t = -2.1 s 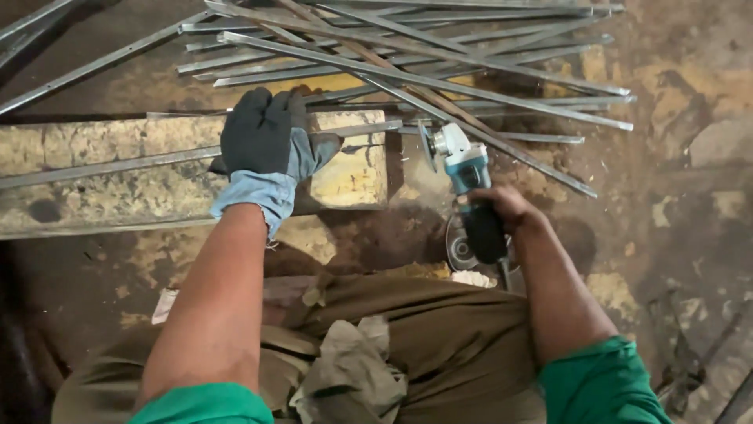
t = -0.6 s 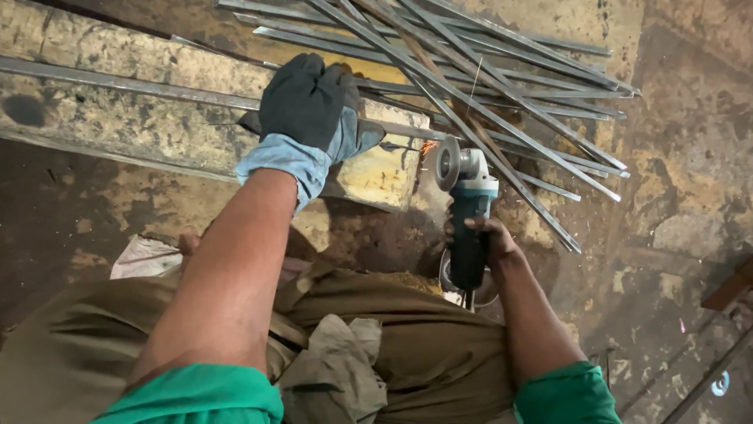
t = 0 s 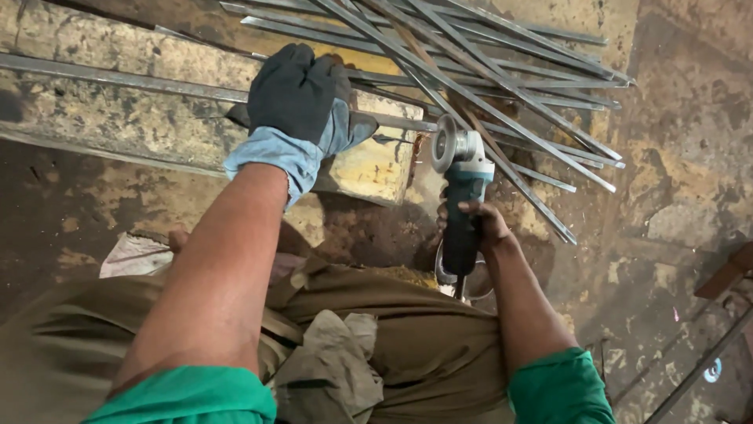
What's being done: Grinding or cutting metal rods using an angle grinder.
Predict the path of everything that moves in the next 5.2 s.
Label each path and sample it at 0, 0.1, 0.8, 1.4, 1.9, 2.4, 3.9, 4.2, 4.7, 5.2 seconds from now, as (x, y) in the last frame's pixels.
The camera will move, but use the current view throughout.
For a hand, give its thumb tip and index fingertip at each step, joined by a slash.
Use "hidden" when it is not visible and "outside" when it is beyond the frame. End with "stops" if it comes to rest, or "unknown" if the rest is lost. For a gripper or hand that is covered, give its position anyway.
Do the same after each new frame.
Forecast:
teal angle grinder: (465, 194) (465, 194) (461, 204) (471, 185) (451, 186) (451, 176) (420, 148) (420, 148) (461, 159) (421, 153)
square metal rod: (177, 87) (174, 86) (179, 84) (148, 107) (139, 103) (157, 106) (140, 106) (139, 105) (129, 122) (138, 116)
left hand: (323, 66)/(310, 57) (322, 69)/(308, 56) (320, 63)/(308, 50) (368, 167)/(323, 76) (312, 119)/(308, 75) (353, 159)/(323, 79) (356, 163)/(326, 79) (354, 163)/(324, 83) (330, 166)/(320, 94) (360, 185)/(337, 96)
right hand: (463, 207)/(445, 198) (463, 208)/(446, 197) (457, 222)/(448, 214) (460, 200)/(460, 187) (440, 204)/(449, 182) (438, 198)/(460, 182) (420, 177)/(443, 150) (419, 179)/(440, 154) (453, 191)/(474, 165) (418, 194)/(445, 157)

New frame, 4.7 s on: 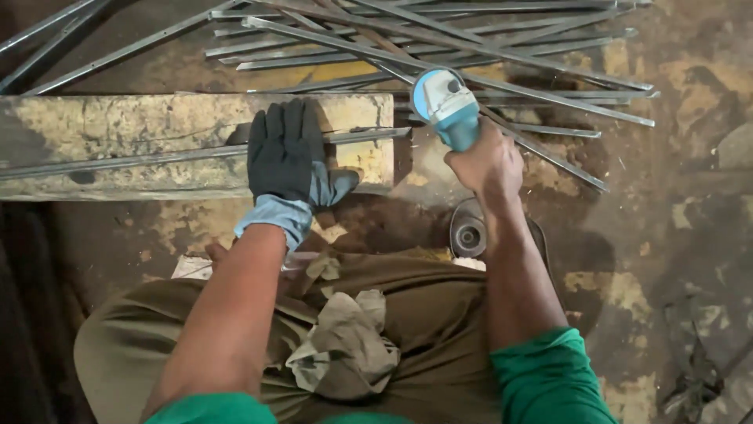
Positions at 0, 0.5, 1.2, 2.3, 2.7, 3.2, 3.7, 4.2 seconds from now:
teal angle grinder: (455, 124) (413, 127) (413, 136) (409, 133) (413, 128) (473, 122) (462, 116) (426, 114)
square metal rod: (165, 157) (158, 150) (159, 151) (160, 149) (160, 153) (164, 133) (177, 131) (184, 128)
left hand: (332, 158)/(300, 98) (352, 169)/(309, 97) (352, 172)/(309, 100) (350, 171)/(310, 102) (352, 170)/(313, 103) (288, 108)/(288, 74) (288, 98)/(288, 73) (328, 110)/(306, 73)
right hand: (452, 157)/(474, 126) (418, 167)/(441, 125) (422, 171)/(437, 133) (417, 169)/(439, 127) (421, 163)/(440, 131) (464, 156)/(497, 115) (458, 149)/(486, 106) (428, 142)/(451, 110)

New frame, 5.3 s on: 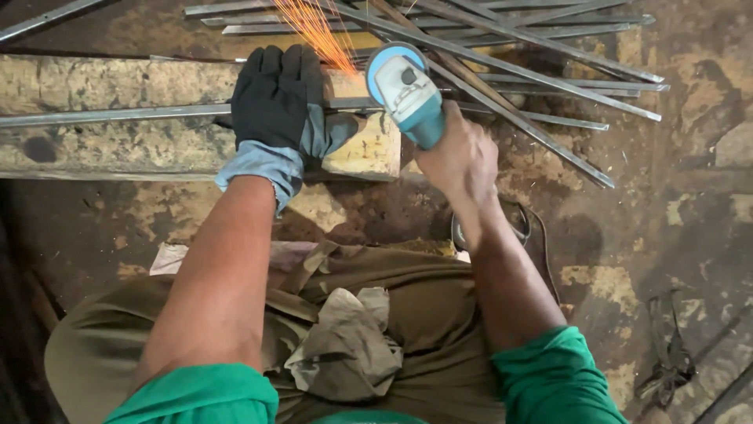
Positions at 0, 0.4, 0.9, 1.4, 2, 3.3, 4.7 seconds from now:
teal angle grinder: (419, 112) (420, 112) (471, 107) (413, 108) (417, 108) (525, 107) (554, 111)
left hand: (298, 80)/(288, 54) (332, 102)/(308, 55) (280, 65)/(278, 43) (301, 71)/(302, 52) (299, 76)/(296, 59) (350, 134)/(303, 47) (114, 96)/(42, 68)
right hand: (428, 151)/(455, 103) (424, 148)/(450, 106) (464, 142)/(502, 100) (409, 139)/(441, 104) (419, 144)/(448, 99) (500, 135)/(531, 104) (536, 118)/(542, 113)

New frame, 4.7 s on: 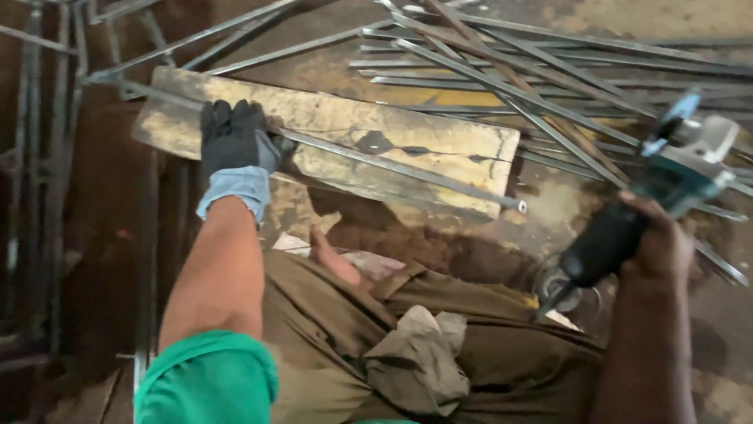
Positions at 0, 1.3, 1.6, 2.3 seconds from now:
square metal rod: (312, 141) hidden (730, 146) hidden
right hand: (632, 200)/(640, 199) (650, 183)/(640, 180) (642, 183)/(634, 175) (646, 191)/(634, 175)

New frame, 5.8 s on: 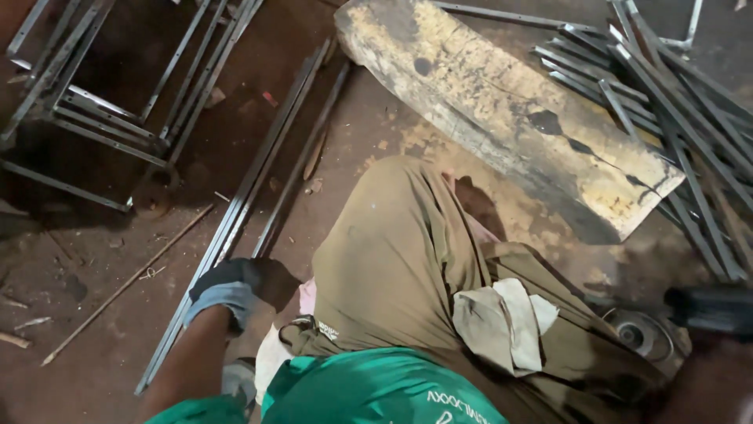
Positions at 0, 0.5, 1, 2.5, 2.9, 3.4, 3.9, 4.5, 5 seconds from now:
teal angle grinder: (718, 310) hidden hidden outside outside outside outside (695, 317) (692, 313)
square metal rod: (268, 230) (287, 227) (200, 183) (457, 90) (478, 110) (489, 125) (493, 124) (503, 132) (497, 128)
left hand: (267, 279)/(264, 280) (289, 253)/(289, 276) (236, 202)/(241, 213) (503, 143)/(494, 106) (527, 173)/(532, 108) (564, 204)/(579, 137) (564, 205)/(583, 146) (570, 172)/(575, 163) (571, 167)/(570, 165)

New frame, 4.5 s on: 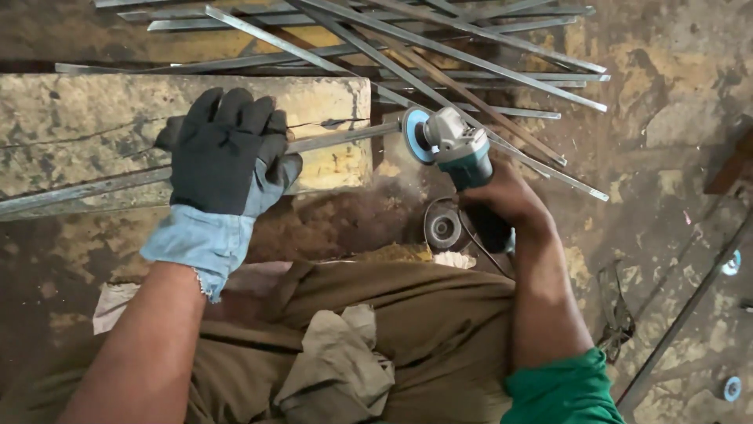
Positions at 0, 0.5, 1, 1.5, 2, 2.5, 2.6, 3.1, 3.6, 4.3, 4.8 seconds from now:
teal angle grinder: (468, 168) (465, 170) (464, 166) (461, 166) (459, 160) (451, 149) (451, 144) (429, 134) (415, 137) (420, 137) (420, 131)
square metal rod: (135, 179) (121, 178) (124, 175) (124, 176) (122, 176) (117, 179) (117, 183) (116, 182) (106, 183) (108, 176) (114, 176)
left hand: (277, 151)/(272, 135) (272, 146)/(269, 142) (263, 142)/(261, 129) (263, 134)/(258, 112) (266, 148)/(261, 133) (261, 149)/(256, 131) (260, 152)/(254, 126) (269, 162)/(258, 142) (270, 160)/(256, 140) (269, 158)/(261, 126) (272, 158)/(264, 134)
right hand: (464, 198)/(465, 168) (459, 197)/(457, 176) (458, 194)/(457, 171) (456, 191)/(455, 169) (450, 186)/(455, 165) (443, 178)/(458, 148) (442, 178)/(462, 143) (428, 174)/(446, 131) (420, 173)/(440, 124) (423, 176)/(440, 127) (424, 169)/(441, 123)

